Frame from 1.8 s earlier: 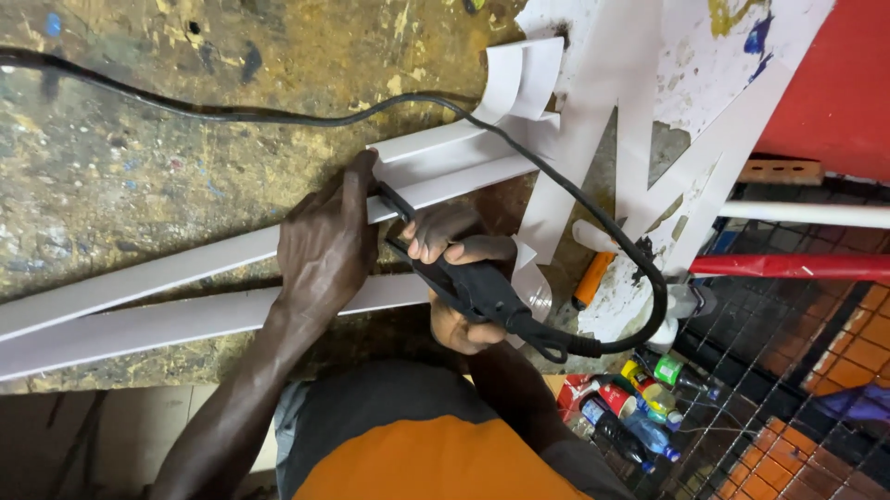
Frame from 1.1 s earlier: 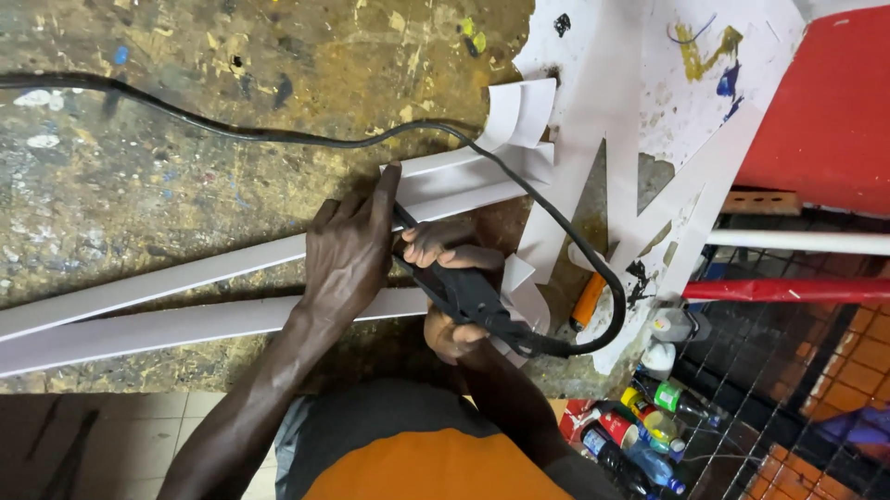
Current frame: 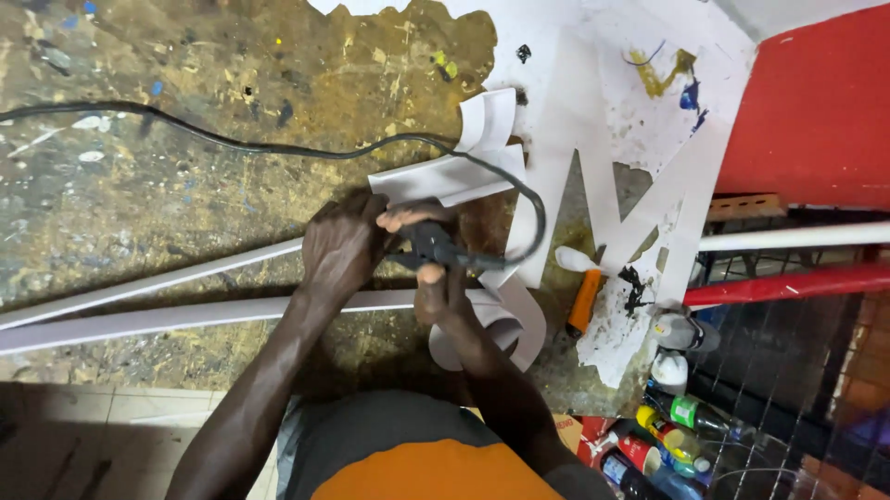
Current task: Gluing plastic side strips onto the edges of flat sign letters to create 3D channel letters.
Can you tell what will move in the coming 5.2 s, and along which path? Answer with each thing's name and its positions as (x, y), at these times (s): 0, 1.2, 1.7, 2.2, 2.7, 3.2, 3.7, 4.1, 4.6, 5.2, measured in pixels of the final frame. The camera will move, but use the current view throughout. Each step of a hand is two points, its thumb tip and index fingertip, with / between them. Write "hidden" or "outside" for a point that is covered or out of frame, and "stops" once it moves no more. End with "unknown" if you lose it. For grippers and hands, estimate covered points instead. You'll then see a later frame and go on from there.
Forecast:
black corded hair straightener: (426, 244) (423, 258) (426, 276) (436, 283) (440, 293) (441, 298) (445, 304) (440, 301) (444, 306) (450, 312)
white letter r with long side strip: (456, 169) (473, 178) (474, 179) (473, 175) (469, 166) (472, 165) (471, 165) (473, 166) (474, 168) (478, 162)
left hand: (389, 234)/(385, 208) (372, 235)/(369, 201) (376, 235)/(363, 208) (386, 233)/(369, 184) (375, 223)/(358, 200) (375, 228)/(365, 200) (376, 233)/(361, 200) (381, 236)/(363, 206) stops
right hand: (413, 272)/(444, 253) (419, 261)/(396, 233) (430, 287)/(400, 248) (432, 286)/(416, 262) (445, 294)/(420, 274) (441, 300)/(418, 270) (442, 304)/(422, 283) (440, 307)/(409, 274) (445, 312)/(412, 283) (449, 318)/(425, 289)

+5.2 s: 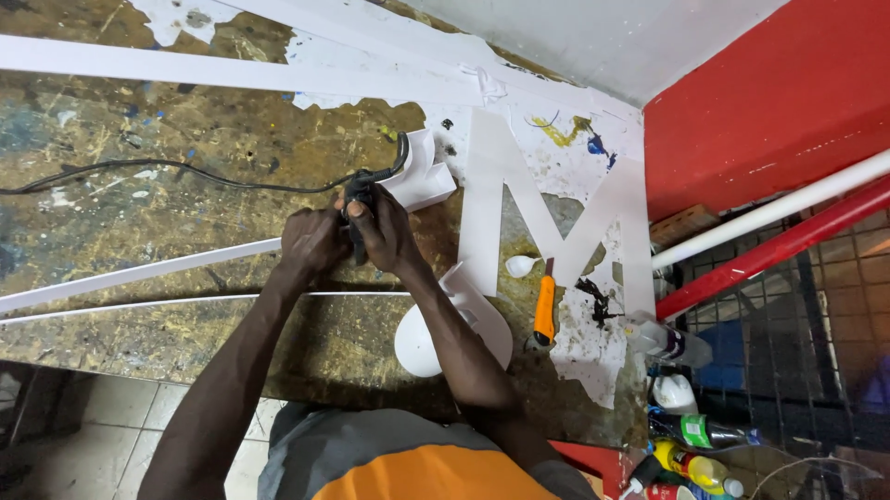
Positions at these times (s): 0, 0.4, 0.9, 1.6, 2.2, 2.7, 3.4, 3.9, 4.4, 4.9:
white letter r with long side strip: (414, 181) (415, 181) (415, 180) (416, 186) (420, 198) stops
left hand: (346, 247)/(335, 221) (349, 242)/(337, 219) (345, 243)/(341, 203) (346, 240)/(336, 231) (342, 239)/(326, 231) (341, 236)/(325, 228) (344, 242)/(329, 237) (345, 245)/(329, 239) (348, 244)/(335, 239) (344, 244)/(337, 238)
right hand: (347, 193)/(345, 208) (342, 198)/(344, 207) (346, 201)/(341, 207) (340, 217)/(339, 209) (352, 201)/(341, 192) (349, 202)/(349, 187) (359, 198)/(353, 182) (362, 199)/(348, 185) (367, 199)/(349, 204) (370, 199)/(348, 202)

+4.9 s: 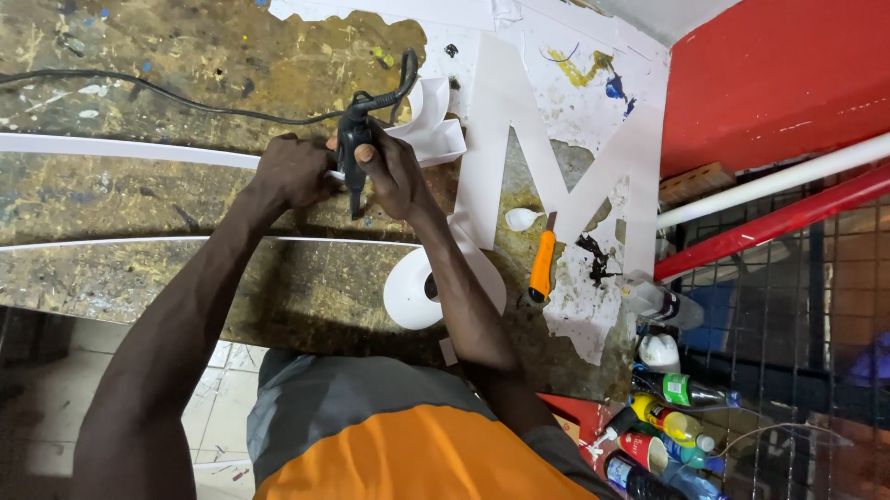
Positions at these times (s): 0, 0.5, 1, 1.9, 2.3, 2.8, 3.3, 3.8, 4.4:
black corded hair straightener: (355, 150) (368, 137) (444, 28) (324, 18) hidden hidden hidden hidden hidden
white letter r with long side strip: (424, 136) (430, 156) (388, 133) (404, 152) (412, 138) (427, 133) (427, 132) (431, 135) (437, 137)
left hand: (334, 183)/(326, 175) (306, 183)/(337, 145) (323, 215)/(339, 176) (376, 212)/(378, 205) (378, 213)/(385, 205) (381, 211)/(396, 200) (374, 206)/(398, 189) (385, 215)/(401, 196) (389, 215)/(401, 199)
right hand: (362, 133)/(336, 135) (383, 128)/(357, 118) outside (319, 97)/(279, 78) (315, 91)/(302, 49) (412, 222)/(416, 196) (421, 205)/(417, 210) (426, 207)/(424, 216) (427, 201)/(417, 172)

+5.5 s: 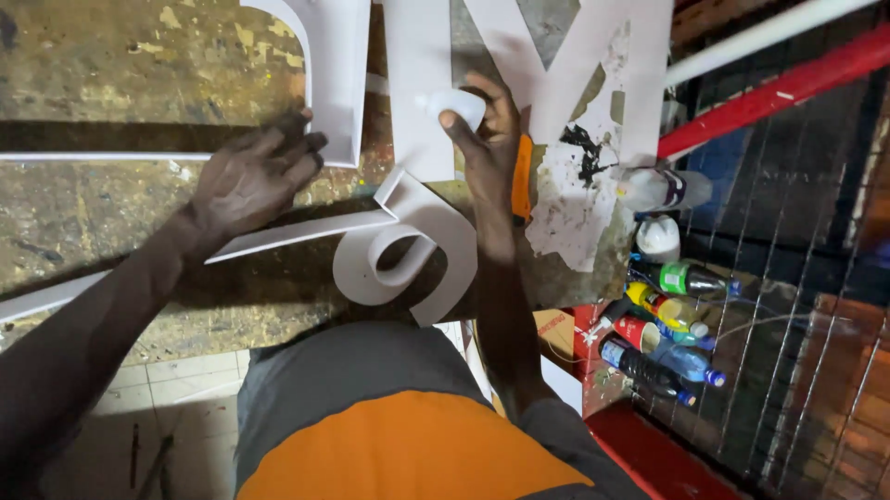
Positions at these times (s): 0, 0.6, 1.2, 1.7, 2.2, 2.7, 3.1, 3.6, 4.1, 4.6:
small white glue bottle: (456, 108) (362, 82) (362, 83) (352, 86) (347, 101) (356, 114) (365, 119) (396, 144) stops
left hand: (284, 183)/(321, 158) (315, 170)/(321, 168) (322, 165)/(317, 164) (320, 175)/(311, 164) (309, 166)/(323, 143) (305, 165)/(325, 142) (309, 163)/(323, 141) (308, 159)/(325, 137) (303, 173)/(327, 147) (308, 171)/(327, 148)
right hand: (448, 114)/(464, 82) (339, 91)/(356, 73) (345, 80)/(358, 77) (333, 95)/(352, 79) (328, 111)/(349, 92) (338, 118)/(362, 110) (345, 129)/(366, 112) (387, 142)/(413, 129) (380, 150)/(409, 137) (375, 149)/(403, 137)

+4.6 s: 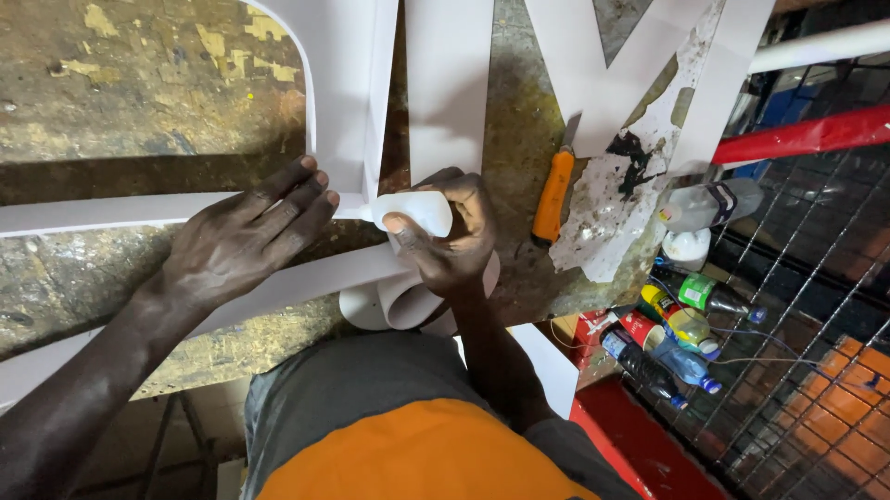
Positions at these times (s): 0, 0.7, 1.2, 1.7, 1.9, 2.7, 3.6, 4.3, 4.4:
white letter r with long side strip: (348, 78) (350, 74) (346, 71) (346, 77) (349, 88) (345, 107) (358, 64) (359, 86) (356, 78)
small white glue bottle: (412, 214) (391, 207) (421, 216) (487, 187) (524, 165) (528, 151) stops
left hand: (307, 222)/(330, 200) (310, 216)/(330, 197) (311, 217)/(330, 195) (301, 218)/(336, 194) (299, 211)/(332, 189) (313, 218)/(341, 200) (323, 204)/(343, 186) (275, 203)/(328, 171) (289, 200)/(321, 151)
right hand: (391, 219)/(425, 195) (364, 213)/(394, 194) (401, 226)/(432, 200) (474, 200)/(503, 175) (499, 170)/(533, 142) (369, 219)/(391, 174) (358, 195)/(377, 127) (352, 200)/(369, 141) (355, 197)/(365, 139)

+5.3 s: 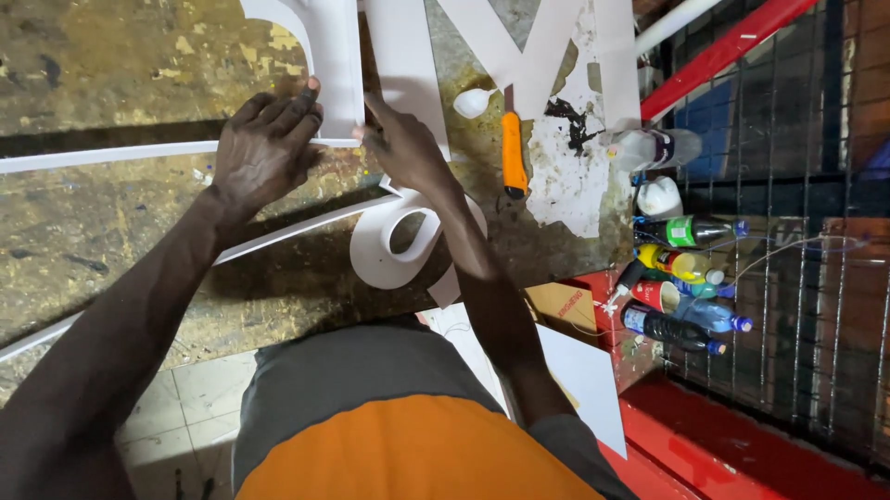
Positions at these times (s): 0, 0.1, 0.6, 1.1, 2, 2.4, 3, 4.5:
white letter r with long side strip: (334, 50) (336, 53) (337, 50) (331, 58) (322, 50) (325, 56) (333, 52) (320, 34)
left hand: (316, 146)/(318, 112) (317, 145)/(319, 111) (309, 148)/(319, 105) (309, 150)/(313, 110) (322, 132)/(311, 100) (322, 128)/(311, 98) (287, 134)/(315, 92) (309, 131)/(316, 91)
right hand: (356, 134)/(362, 95) (368, 127)/(371, 88) (350, 138)/(357, 97) (351, 139)/(358, 91) (347, 123)/(359, 81) (353, 129)/(356, 99) (351, 126)/(360, 115) (345, 107)/(349, 61)

